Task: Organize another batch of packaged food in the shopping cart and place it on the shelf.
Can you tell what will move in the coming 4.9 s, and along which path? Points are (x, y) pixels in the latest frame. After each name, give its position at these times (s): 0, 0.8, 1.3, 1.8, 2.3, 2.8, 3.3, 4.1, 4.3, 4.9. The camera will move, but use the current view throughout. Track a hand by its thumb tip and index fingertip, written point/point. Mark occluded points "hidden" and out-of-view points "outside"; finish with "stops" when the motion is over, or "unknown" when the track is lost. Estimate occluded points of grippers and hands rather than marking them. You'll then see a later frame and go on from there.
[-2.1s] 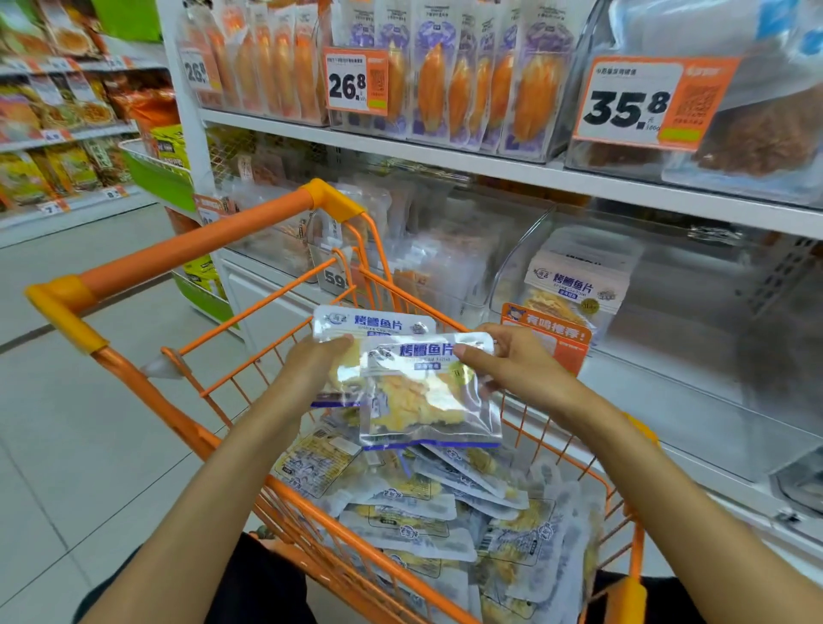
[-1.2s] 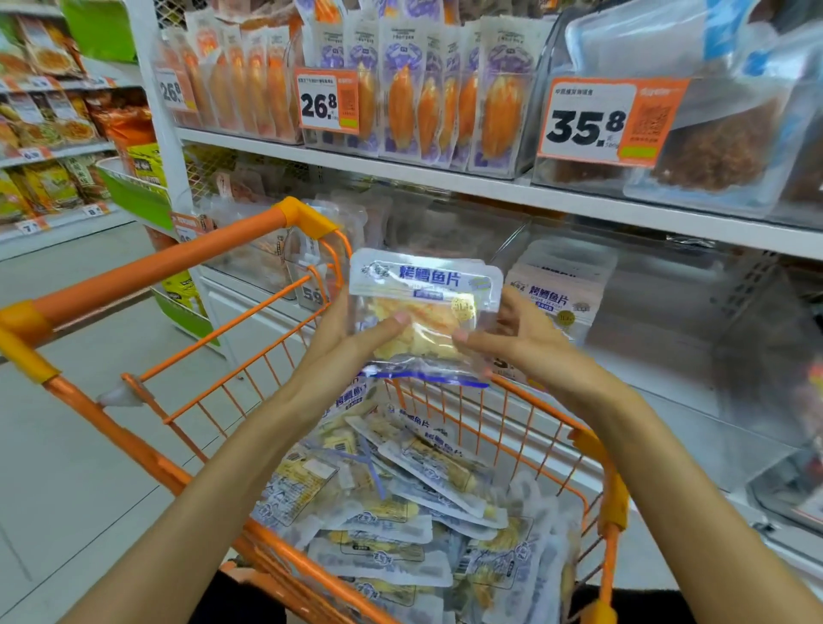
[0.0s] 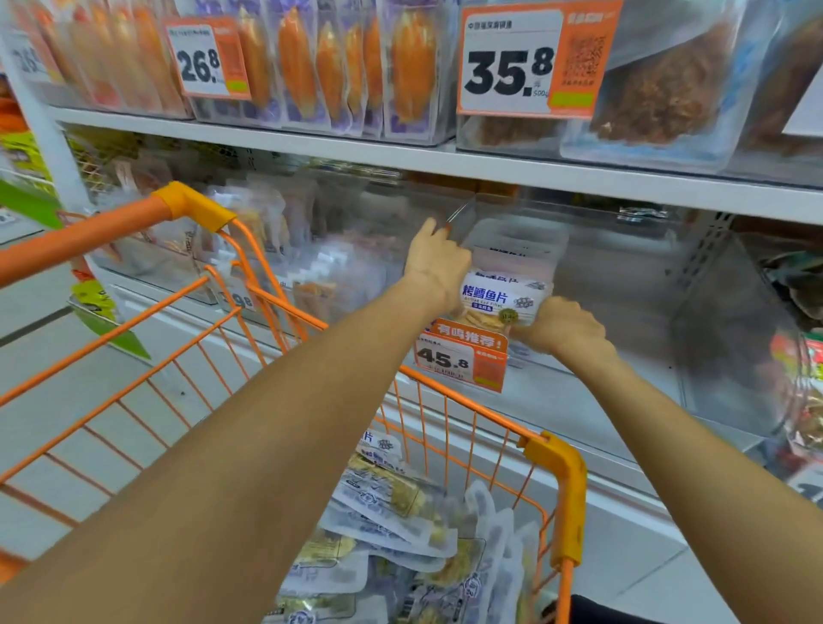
stack of white and purple fish snack packets: (495, 313) (487, 315) (489, 319) (488, 340) (466, 343) stops
stack of white and purple fish snack packets: hidden hidden hidden hidden hidden (341, 455) (338, 433) (246, 388) (225, 381) (292, 403)
left hand: (465, 310)/(457, 254) (456, 304)/(473, 255) (449, 299)/(472, 242) (448, 279)/(466, 255) (372, 301)/(384, 289) (286, 455)/(303, 430) (295, 386)/(309, 424) (230, 407)/(227, 374) (219, 385)/(216, 372) (279, 419)/(277, 392)
right hand: (504, 333)/(535, 325) (501, 335)/(522, 285) (496, 336)/(534, 316) (512, 328)/(546, 312) (480, 297)/(483, 289) (372, 469)/(376, 431) (370, 397)/(373, 422) (396, 477)/(391, 469) (369, 425)/(364, 435) (325, 369)/(330, 356)

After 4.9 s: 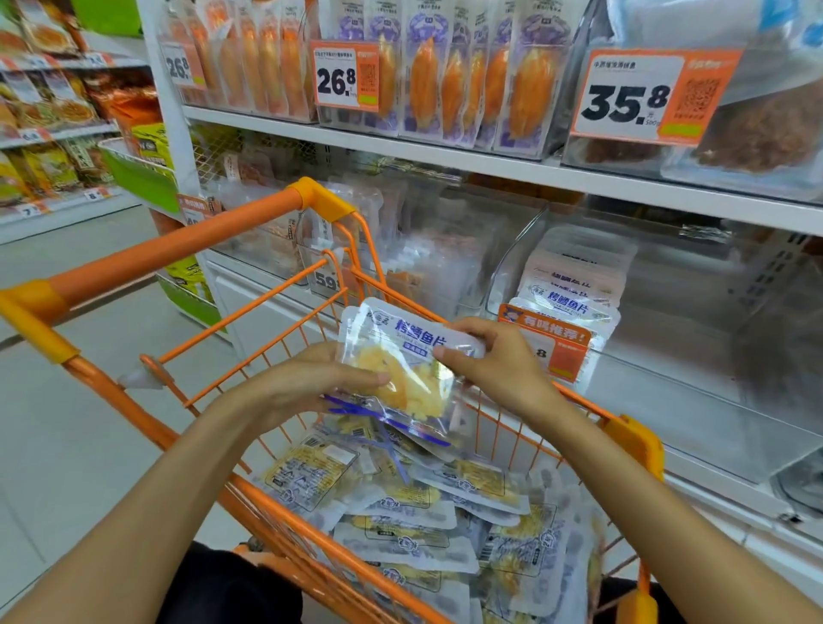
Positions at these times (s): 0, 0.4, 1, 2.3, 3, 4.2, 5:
stack of white and purple fish snack packets: (403, 371) (348, 366) (385, 377) (571, 258) (565, 324) (570, 316) (558, 332)
left hand: (397, 381)/(382, 362) (343, 363)/(337, 359) (336, 343)/(333, 344) (549, 277)/(542, 235) (535, 317)/(515, 280) (543, 318)/(554, 268) (535, 323)/(558, 269)
right hand: (434, 345)/(436, 334) (425, 463)/(430, 431) (461, 329)/(450, 348) (592, 281)/(611, 254) (577, 350)/(589, 336) (566, 346)/(588, 321) (570, 352)/(579, 289)

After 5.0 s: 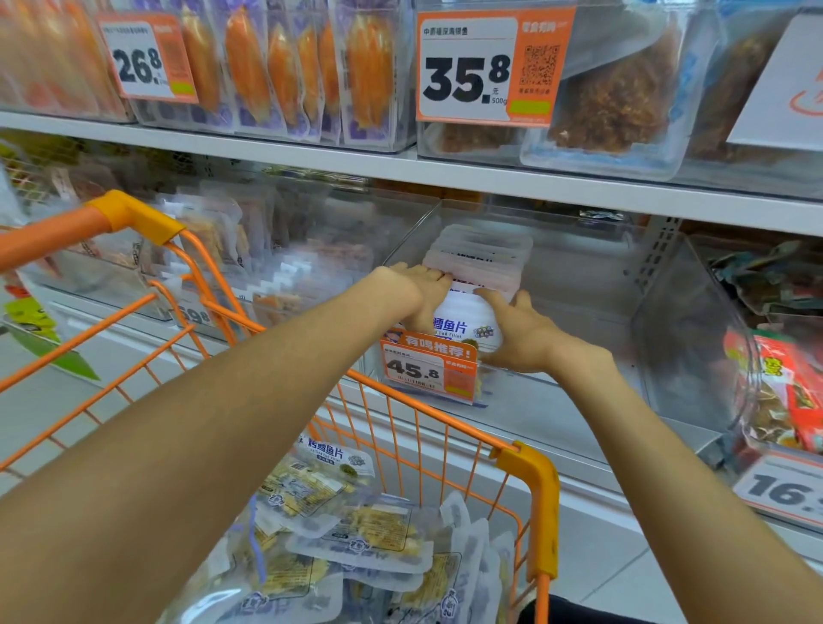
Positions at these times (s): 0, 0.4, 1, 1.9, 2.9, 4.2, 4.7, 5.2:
stack of white and purple fish snack packets: hidden hidden hidden (232, 455) (229, 399) (258, 412) (213, 425) (241, 343)
left hand: (433, 333)/(453, 270) (425, 325)/(453, 266) (406, 296)/(425, 262) (199, 443)/(197, 425) (188, 395)/(192, 347) (170, 407)/(182, 391) (139, 383)/(201, 396) (204, 323)/(209, 278)
right hand: (470, 362)/(475, 290) (468, 360)/(485, 296) (467, 295)/(467, 281) (288, 494)/(291, 487) (245, 385)/(267, 332) (340, 343)/(328, 351) (273, 437)/(230, 436) (280, 345)/(313, 291)

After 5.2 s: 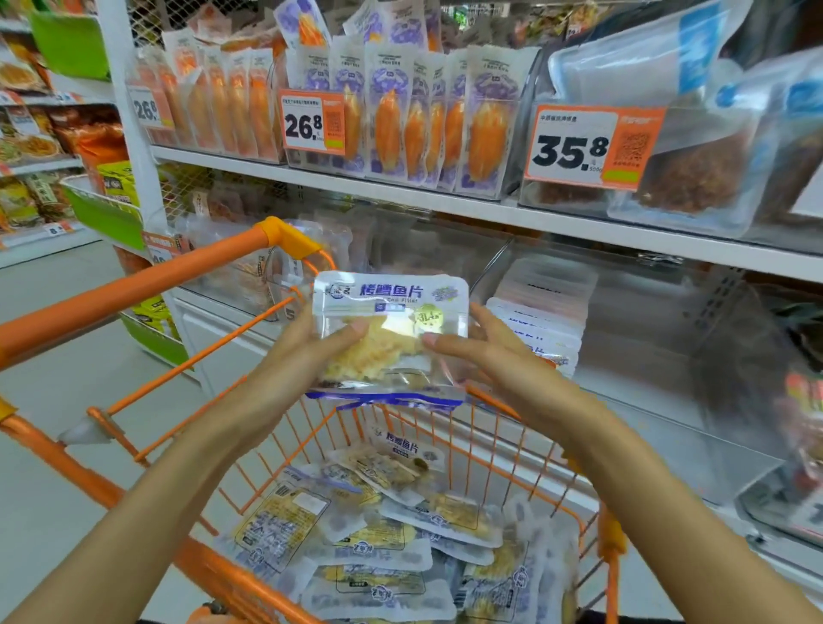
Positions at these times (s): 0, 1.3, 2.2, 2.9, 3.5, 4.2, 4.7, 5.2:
stack of white and purple fish snack packets: (388, 338) (527, 340) (524, 366) stops
left hand: (373, 320)/(367, 288) (508, 331)/(499, 294) (498, 337)/(506, 314) (494, 338)/(499, 336) (507, 321)/(503, 317) (443, 312)/(453, 315) (328, 426)/(350, 429) (343, 479)/(355, 454)
right hand: (421, 342)/(436, 304) (545, 356)/(555, 321) (551, 373)/(552, 341) (550, 362)/(548, 359) (558, 343)/(557, 342) (531, 340)/(521, 336) (401, 469)/(414, 455) (383, 491)/(387, 491)

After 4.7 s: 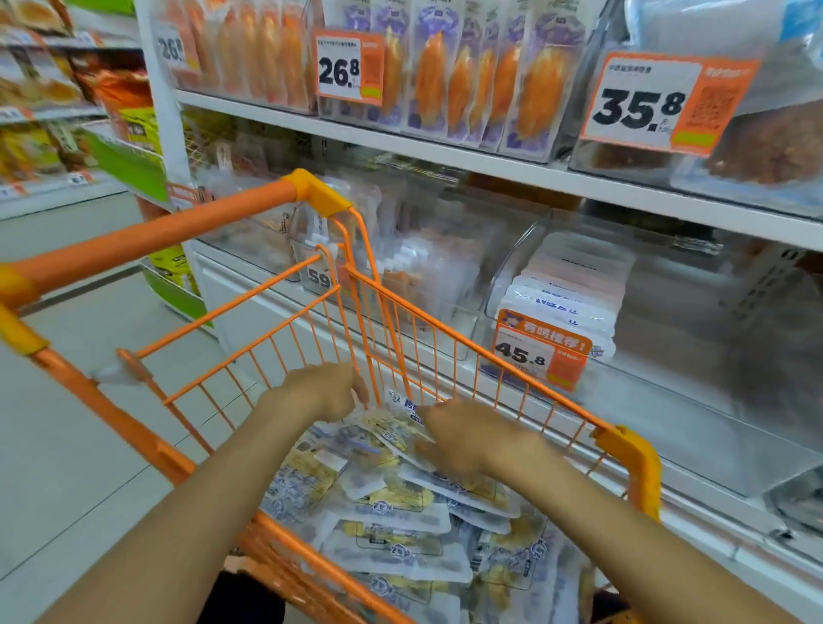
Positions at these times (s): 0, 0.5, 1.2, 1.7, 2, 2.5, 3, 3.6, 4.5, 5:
stack of white and purple fish snack packets: (379, 431) (376, 444) (374, 399) (406, 383) (440, 380) (440, 384) (457, 313) (584, 268) (566, 290) (564, 313)
left hand: (344, 392)/(365, 397) (358, 445)/(369, 421) (356, 377)/(357, 381) (365, 327)/(358, 359) unknown
right hand: (417, 439)/(429, 427) (398, 459)/(402, 460) (466, 506)/(456, 464) (469, 412)/(460, 387) (493, 365)/(479, 342) (470, 335)/(462, 326) (488, 282)/(489, 271) (628, 289)/(621, 259) (604, 299)/(602, 280) (603, 325)/(603, 309)

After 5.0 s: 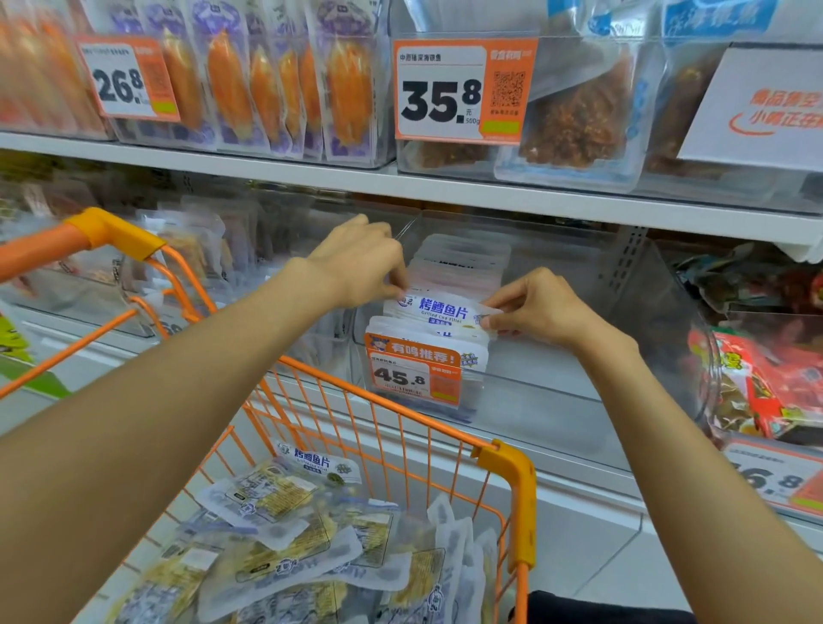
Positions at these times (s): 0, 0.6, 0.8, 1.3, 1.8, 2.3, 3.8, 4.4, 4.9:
stack of white and purple fish snack packets: hidden hidden hidden hidden hidden (292, 501) (385, 527) (418, 521) (441, 516)
left hand: (410, 285)/(414, 276) (398, 311)/(401, 303) (403, 298)/(394, 303) (400, 300)/(407, 301) (398, 285)/(403, 287) (325, 394)/(330, 398) (370, 559)/(373, 512) (412, 474)/(382, 504) (409, 446)/(432, 460)
right hand: (481, 323)/(480, 307) (468, 338)/(460, 330) (481, 325)/(467, 317) (477, 325)/(469, 321) (452, 303)/(450, 311) (347, 467)/(340, 464) (438, 581)/(399, 537) (465, 521)/(464, 478) (478, 425)/(481, 385)

